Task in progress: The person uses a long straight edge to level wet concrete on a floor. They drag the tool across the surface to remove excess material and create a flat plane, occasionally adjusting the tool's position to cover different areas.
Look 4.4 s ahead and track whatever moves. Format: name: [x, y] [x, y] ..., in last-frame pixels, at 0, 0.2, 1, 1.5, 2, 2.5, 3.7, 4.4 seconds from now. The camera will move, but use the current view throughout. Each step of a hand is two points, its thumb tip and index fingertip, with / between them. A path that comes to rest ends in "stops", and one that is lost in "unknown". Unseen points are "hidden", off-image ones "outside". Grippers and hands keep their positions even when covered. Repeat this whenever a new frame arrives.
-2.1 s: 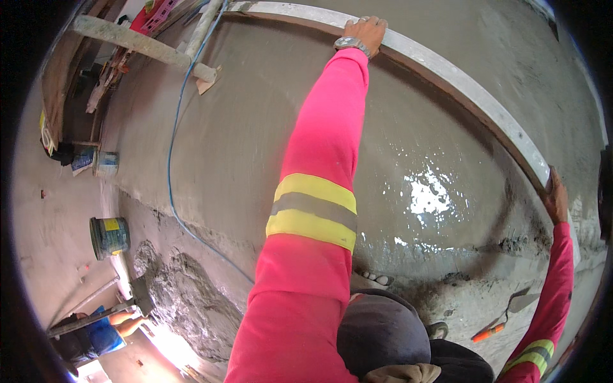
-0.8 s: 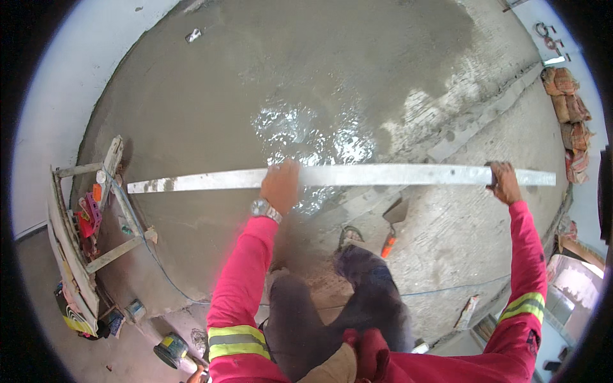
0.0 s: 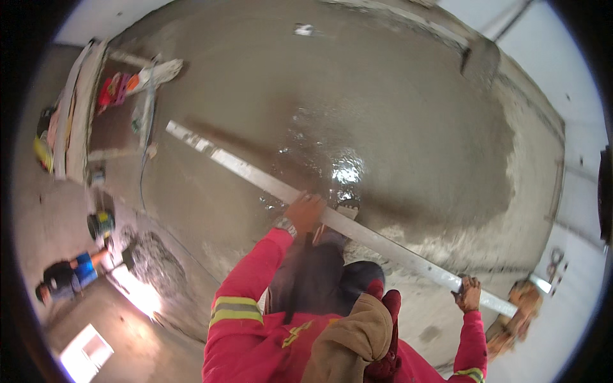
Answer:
long aluminum straight edge: [324, 214] [319, 180] [278, 77] [258, 70] [279, 64] [279, 69] [290, 72] [293, 72]
left hand: [315, 217]/[324, 202] [323, 186]/[331, 169] [273, 80]/[274, 71] [246, 72]/[245, 65] [276, 62]/[276, 58] [272, 67]/[272, 62] [286, 71]/[284, 66] [291, 71]/[290, 65]
right hand: [455, 292]/[462, 277] [476, 262]/[477, 244] [417, 91]/[412, 76] [359, 76]/[353, 64] [377, 73]/[368, 59] [395, 88]/[390, 73] [404, 77]/[399, 67] [406, 79]/[402, 70]

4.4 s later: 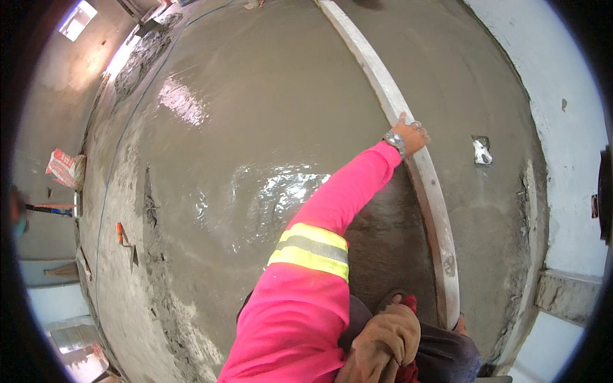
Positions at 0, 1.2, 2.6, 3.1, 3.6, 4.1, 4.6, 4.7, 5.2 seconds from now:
long aluminum straight edge: [414, 148] [412, 143] [415, 150] [424, 164] [419, 146] [414, 146] [411, 151] [410, 151] [409, 158]
left hand: [415, 145]/[424, 140] [415, 138]/[421, 134] [423, 166]/[433, 159] [436, 199]/[450, 191] [426, 168]/[440, 160] [422, 166]/[435, 159] [424, 175]/[435, 170] [424, 176]/[435, 170] [425, 188]/[436, 180]
right hand: [447, 326]/[459, 315] [470, 315]/[482, 298] [475, 325]/[485, 310] [466, 345]/[479, 334] [461, 333]/[473, 321] [465, 331]/[477, 316] [467, 336]/[480, 320] stops

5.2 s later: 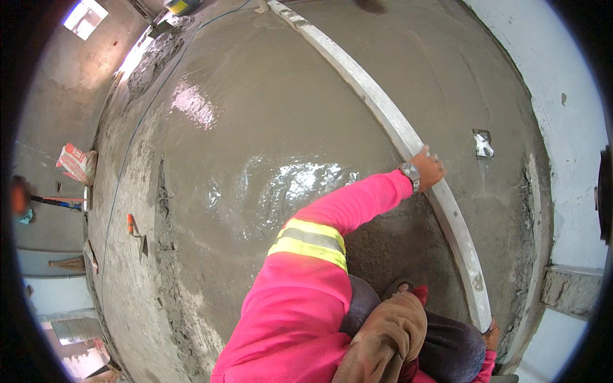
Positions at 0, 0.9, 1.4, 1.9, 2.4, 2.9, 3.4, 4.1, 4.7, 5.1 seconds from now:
long aluminum straight edge: [414, 151] [413, 153] [407, 152] [399, 160] [401, 153] [394, 142] [375, 127] [355, 122] [377, 128] [363, 118]
left hand: [430, 177]/[440, 171] [424, 182]/[438, 177] [418, 180]/[431, 174] [414, 185]/[427, 178] [411, 182]/[428, 171] [401, 163]/[417, 154] [374, 129]/[384, 123] [351, 123]/[362, 114] [380, 131]/[388, 126] [364, 120]/[374, 114]
right hand: [475, 333]/[488, 318] [470, 337]/[477, 330] [473, 334]/[483, 323] [475, 333]/[483, 322] [474, 331]/[484, 320] [476, 320]/[485, 307] [466, 299]/[474, 283] [461, 289]/[471, 268] [465, 305]/[473, 291] [463, 294]/[470, 276]

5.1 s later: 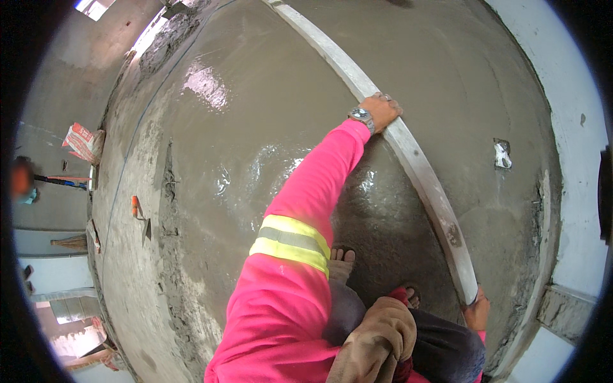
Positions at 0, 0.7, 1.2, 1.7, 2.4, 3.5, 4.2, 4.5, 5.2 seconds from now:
long aluminum straight edge: [385, 115] [399, 121] [389, 109] [372, 104] [360, 107] [372, 120] [365, 95] [351, 94] [345, 100]
left hand: [385, 117]/[396, 112] [397, 125]/[413, 115] [391, 109]/[402, 102] [370, 106]/[383, 95] [357, 108]/[370, 96] [369, 124]/[383, 112] [365, 93]/[373, 88] [348, 90]/[356, 83] [339, 96]/[347, 88]
right hand: [465, 304]/[474, 287] [475, 310]/[487, 293] [479, 293]/[487, 273] [475, 282]/[484, 262] [478, 276]/[485, 255] [484, 289]/[490, 269] [474, 273]/[479, 254] [470, 263]/[474, 242] [479, 248]/[481, 228]

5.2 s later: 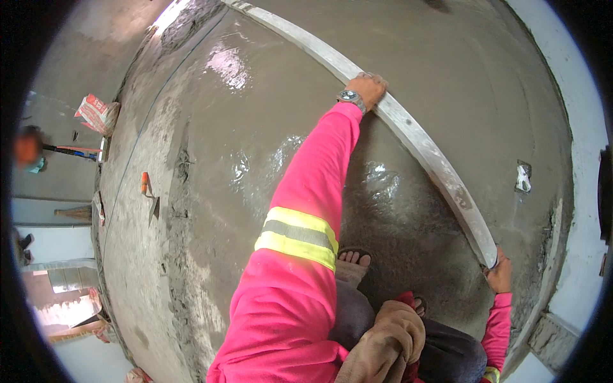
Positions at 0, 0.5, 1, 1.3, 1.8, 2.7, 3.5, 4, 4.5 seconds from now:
long aluminum straight edge: [378, 99] [382, 109] [387, 120] [394, 129] [398, 146] [379, 223] hidden hidden hidden
left hand: [372, 94]/[381, 86] [378, 103]/[386, 96] [385, 115]/[392, 107] [395, 127]/[400, 119] [404, 149]/[409, 142] [415, 258]/[430, 242] unknown
right hand: [488, 267]/[493, 248] [493, 272]/[500, 250] [500, 275]/[505, 254] [504, 280]/[509, 257] [507, 285]/[514, 265] [527, 302]/[531, 292] unknown

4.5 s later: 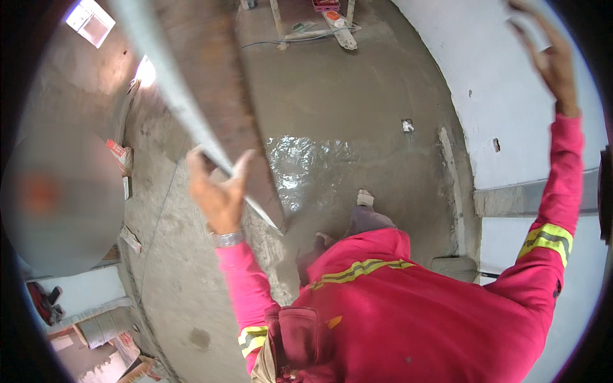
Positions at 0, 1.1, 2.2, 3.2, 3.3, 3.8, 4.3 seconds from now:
long aluminum straight edge: [216, 124] [257, 125] [66, 149] [120, 95] [129, 91] [168, 74] [204, 70]
left hand: [250, 154]/[215, 148] [235, 142]/[207, 124] unknown
right hand: [512, 45]/[501, 25] [267, 155]/[275, 138] [141, 89]/[144, 70] [122, 99]/[118, 92] [127, 95]/[125, 89] [162, 80]/[163, 74] [201, 72]/[203, 67]

